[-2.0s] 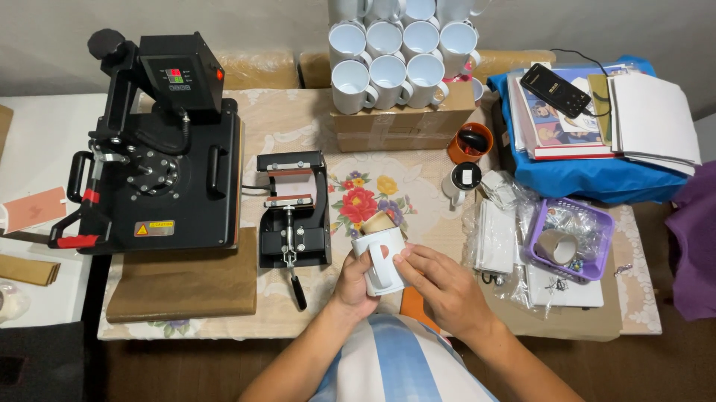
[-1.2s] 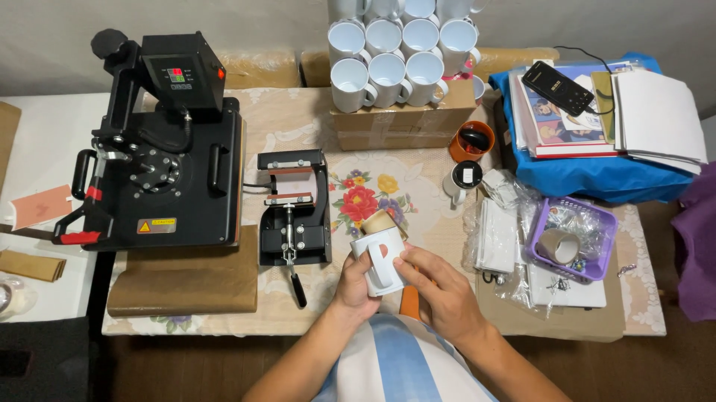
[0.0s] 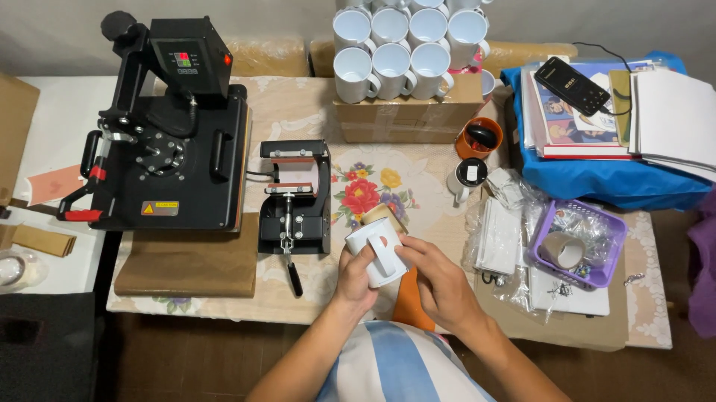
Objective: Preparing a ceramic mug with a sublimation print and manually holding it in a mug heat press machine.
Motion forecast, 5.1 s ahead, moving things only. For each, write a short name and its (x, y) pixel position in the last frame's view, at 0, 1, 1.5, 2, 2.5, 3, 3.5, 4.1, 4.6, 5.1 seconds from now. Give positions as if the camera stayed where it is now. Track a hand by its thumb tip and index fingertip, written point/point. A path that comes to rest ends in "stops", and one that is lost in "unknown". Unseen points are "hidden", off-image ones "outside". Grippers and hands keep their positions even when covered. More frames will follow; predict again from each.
white paper-wrapped mug: (377, 252) (300, 254) (326, 245) (324, 236) (326, 227) (287, 198) (311, 215) (329, 222) (342, 227) (355, 231)
curled brown Teflon sheet: (380, 216) (380, 216) (380, 216) (378, 223) (384, 219) (348, 219) (350, 212) (347, 220) (349, 224) (355, 244)
left hand: (376, 243)/(380, 235) (300, 259)/(304, 226) (330, 260)/(315, 217) (335, 244)/(312, 214) (334, 230)/(313, 210) (283, 195)/(276, 182) (302, 223)/(307, 191) (297, 217)/(318, 204) (304, 222)/(323, 194) (337, 245)/(341, 212)
right hand: (430, 272)/(398, 249) (301, 282)/(319, 245) (384, 229)/(386, 222) (386, 245)/(388, 214) (382, 232)/(396, 236) (362, 242)/(353, 238) (339, 254)/(345, 251) (330, 258)/(338, 248) (343, 263)/(410, 211) (352, 268)/(406, 208)

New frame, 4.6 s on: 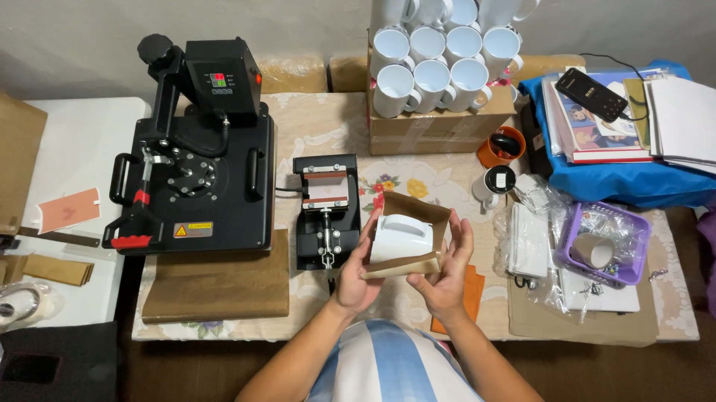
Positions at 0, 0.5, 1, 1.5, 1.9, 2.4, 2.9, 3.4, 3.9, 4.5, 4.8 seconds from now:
white paper-wrapped mug: (402, 240) (410, 243) (408, 245) (413, 242) (417, 247) (424, 247) (418, 248) (415, 252) (414, 252) (396, 250) (392, 251)
curled brown Teflon sheet: (409, 237) (412, 256) (410, 261) (415, 257) (414, 263) (421, 260) (416, 259) (412, 262) (411, 262) (392, 256) (390, 257)
left hand: (364, 237)/(376, 208) (390, 258)/(391, 226) (384, 242)/(391, 224) (388, 245)/(401, 224) (378, 246)/(386, 230) (393, 242)/(396, 223) (417, 282)/(402, 224) (416, 273)/(402, 229) (412, 276)/(400, 227) (415, 264)/(400, 232) (420, 265)/(399, 230)
right hand: (407, 276)/(467, 221) (418, 281)/(459, 218) (413, 284)/(449, 213) (415, 276)/(449, 220) (414, 278)/(452, 217) (419, 274)/(452, 223) (423, 267)/(445, 238) (420, 268)/(431, 244) (413, 277)/(425, 245) (408, 262)/(419, 248) (407, 265)/(418, 257)

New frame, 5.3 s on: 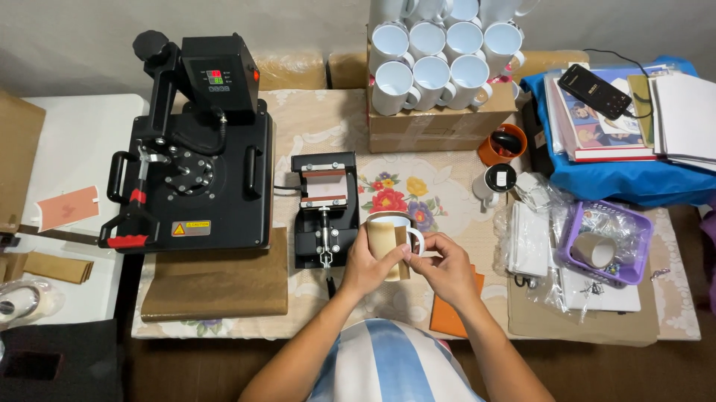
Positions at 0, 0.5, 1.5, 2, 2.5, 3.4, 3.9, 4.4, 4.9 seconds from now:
white paper-wrapped mug: (390, 242) (392, 226) (402, 227) (400, 228) (401, 226) (398, 243) (417, 234) (389, 210) (367, 185)
curled brown Teflon sheet: (387, 246) (386, 233) (396, 233) (395, 235) (395, 228) (393, 249) (412, 239) (383, 214) (363, 189)
left hand: (410, 249)/(380, 222) (385, 239)/(370, 237) (395, 235)/(378, 215) (383, 237)/(375, 245) (406, 245)/(397, 240) (408, 259)/(407, 225) (419, 259)/(417, 227) (402, 220)/(387, 214) (390, 216)/(365, 206)
right hand: (405, 259)/(416, 255) (398, 245)/(412, 243) (406, 243)/(420, 243) (404, 243)/(420, 243) (406, 244)/(422, 245) (392, 269)/(424, 257) (408, 264)/(436, 258) (399, 233)/(408, 219) (386, 204)/(392, 189)

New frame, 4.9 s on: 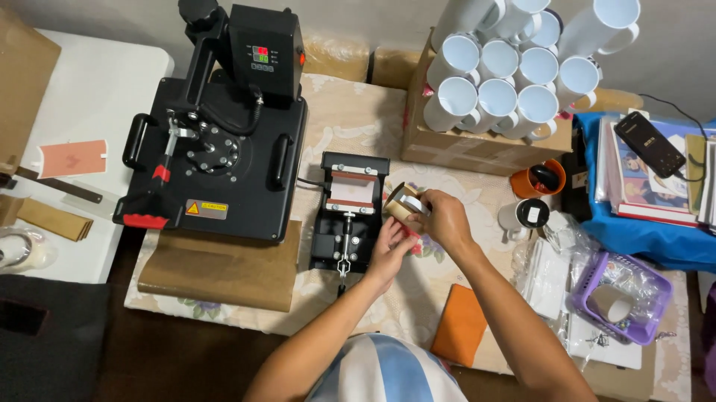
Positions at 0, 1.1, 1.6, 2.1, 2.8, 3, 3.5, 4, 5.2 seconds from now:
white paper-wrapped mug: (406, 204) (367, 192) (348, 189) (345, 187) (344, 186) (347, 184) (353, 184) stops
curled brown Teflon sheet: (401, 208) (362, 194) (346, 195) (343, 194) (342, 191) (344, 179) (353, 179) stops
folded orange cloth: (460, 325) (460, 325) (460, 325) (460, 325) (460, 325) (460, 325) (460, 325) (460, 324) (380, 238)
black mug press lever: (341, 291) (345, 286) (341, 298) (340, 300) (342, 263) (346, 229) (343, 219) (343, 232) (348, 219)
left hand: (418, 237)/(390, 218) (360, 278)/(359, 274) (335, 285)/(327, 280) (347, 296)/(340, 304) (347, 266)/(343, 252) (357, 218)/(341, 211) (355, 204)/(357, 230) (308, 121)/(275, 94) (370, 203)/(361, 232)
right hand: (413, 220)/(423, 207) (379, 203)/(381, 194) (351, 198)/(357, 187) (355, 199)/(352, 187) (356, 185)/(347, 177) (366, 192)/(362, 180) (483, 311)/(525, 317) (466, 317)/(475, 331) (383, 246)/(388, 236)

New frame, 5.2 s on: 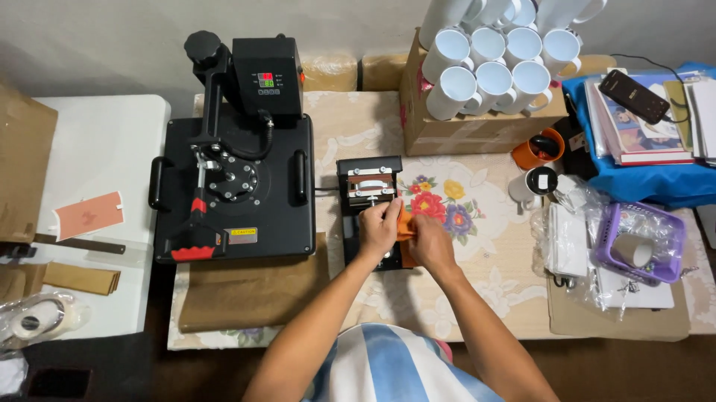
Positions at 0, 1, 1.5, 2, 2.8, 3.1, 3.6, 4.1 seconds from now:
folded orange cloth: (406, 232) (432, 242) (429, 243) (431, 244) (432, 252) stops
left hand: (397, 198)/(394, 226) (389, 196)/(386, 215) (381, 188)/(382, 202) (382, 188)/(382, 203) (386, 193)/(386, 204) stops
right hand: (411, 240)/(414, 229) (389, 231)/(394, 237) stops

